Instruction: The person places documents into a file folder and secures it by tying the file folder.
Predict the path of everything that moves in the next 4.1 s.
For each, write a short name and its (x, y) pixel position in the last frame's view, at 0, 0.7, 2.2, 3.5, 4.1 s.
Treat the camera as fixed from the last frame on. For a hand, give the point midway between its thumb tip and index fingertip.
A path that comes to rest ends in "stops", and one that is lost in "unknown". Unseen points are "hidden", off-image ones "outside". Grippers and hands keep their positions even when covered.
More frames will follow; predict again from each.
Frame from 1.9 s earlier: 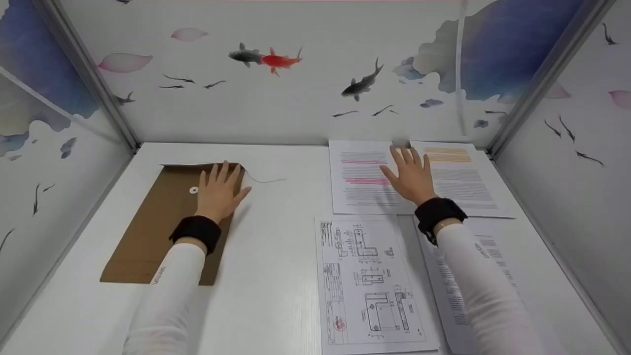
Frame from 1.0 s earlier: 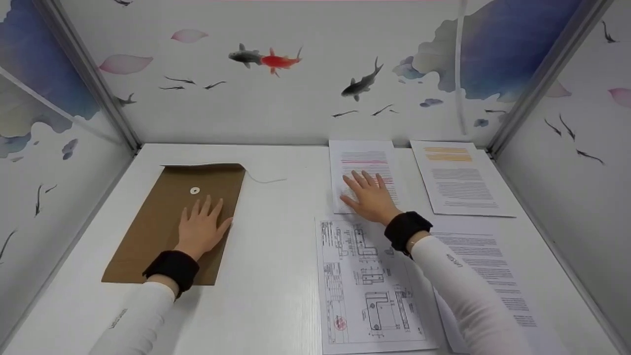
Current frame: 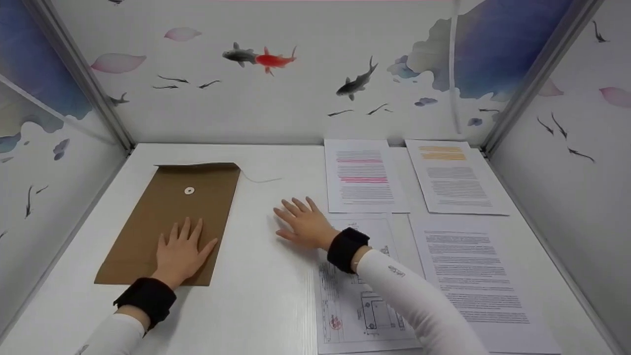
brown paper file folder: (178, 224) (182, 227) (207, 224) (212, 220) (212, 218)
right hand: (282, 221) (248, 239) (248, 245) (242, 260) (235, 266)

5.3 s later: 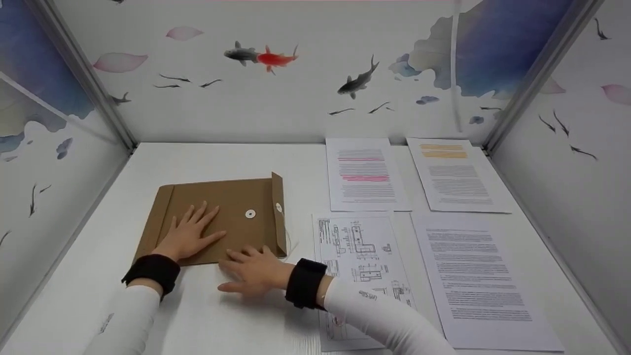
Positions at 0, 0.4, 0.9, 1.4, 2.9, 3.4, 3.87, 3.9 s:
right hand: (225, 275) (232, 267) (269, 231) (285, 224) (293, 225) (292, 223) (290, 215) (290, 215)

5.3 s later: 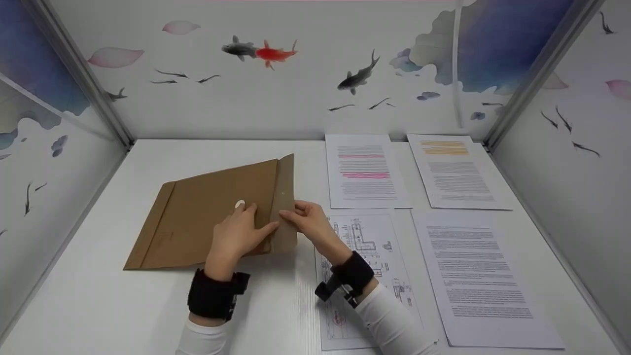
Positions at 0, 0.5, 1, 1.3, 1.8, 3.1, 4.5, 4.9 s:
left hand: (270, 216) (270, 220) (267, 221) (265, 218) (258, 214) (248, 215) (258, 225) (261, 226)
right hand: (286, 208) (284, 211) (283, 215) (281, 212) (278, 207) (281, 214) (280, 221) (281, 224)

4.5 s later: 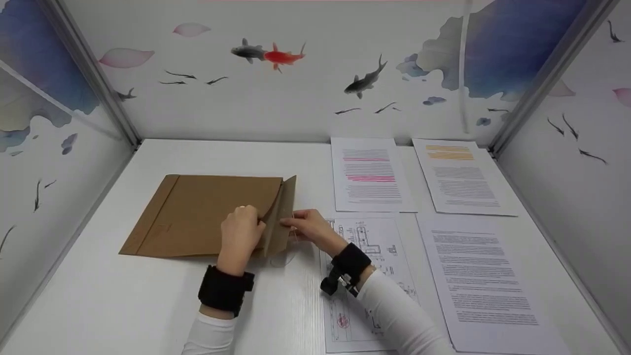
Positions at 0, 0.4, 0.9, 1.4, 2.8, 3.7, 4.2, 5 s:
left hand: (264, 226) (267, 227) (272, 228) (276, 230) (315, 247) (331, 271) (330, 272) unknown
right hand: (285, 222) (287, 226) (289, 225) (293, 223) (343, 229) (393, 224) (407, 226) (408, 227)

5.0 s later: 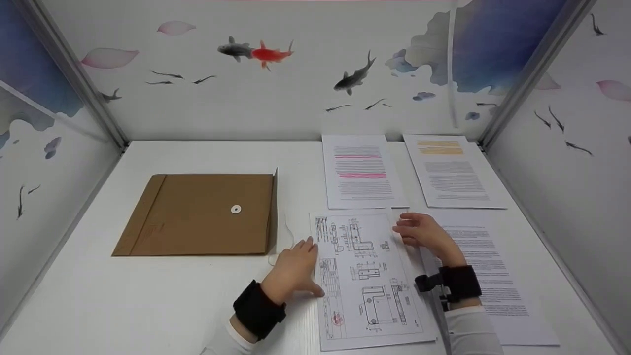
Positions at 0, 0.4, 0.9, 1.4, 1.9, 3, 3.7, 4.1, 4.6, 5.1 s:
stack of technical drawing sheets: (367, 275) (366, 274) (366, 273) (367, 267) (364, 247) (358, 231) (351, 228) (346, 230) (339, 238) (341, 239)
right hand: (400, 223) (395, 227) (390, 236) (390, 227) (396, 214) (398, 205) (400, 203) stops

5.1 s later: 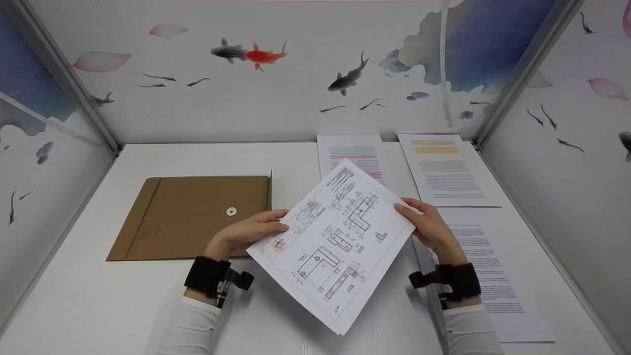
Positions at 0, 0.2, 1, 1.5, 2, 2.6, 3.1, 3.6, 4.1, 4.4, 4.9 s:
stack of technical drawing sheets: (336, 240) (340, 232) (344, 215) (338, 209) (338, 211) (329, 214) (323, 222) (325, 228) (325, 227) (322, 225) (324, 205)
left hand: (301, 226) (298, 227) (292, 214) (302, 215) (304, 217) (293, 214) (285, 216) (284, 221) (284, 221) (282, 219) (274, 218)
right hand: (399, 203) (405, 200) (416, 195) (413, 194) (412, 194) (400, 202) (383, 209) (371, 218) (369, 217) (367, 214) (371, 200)

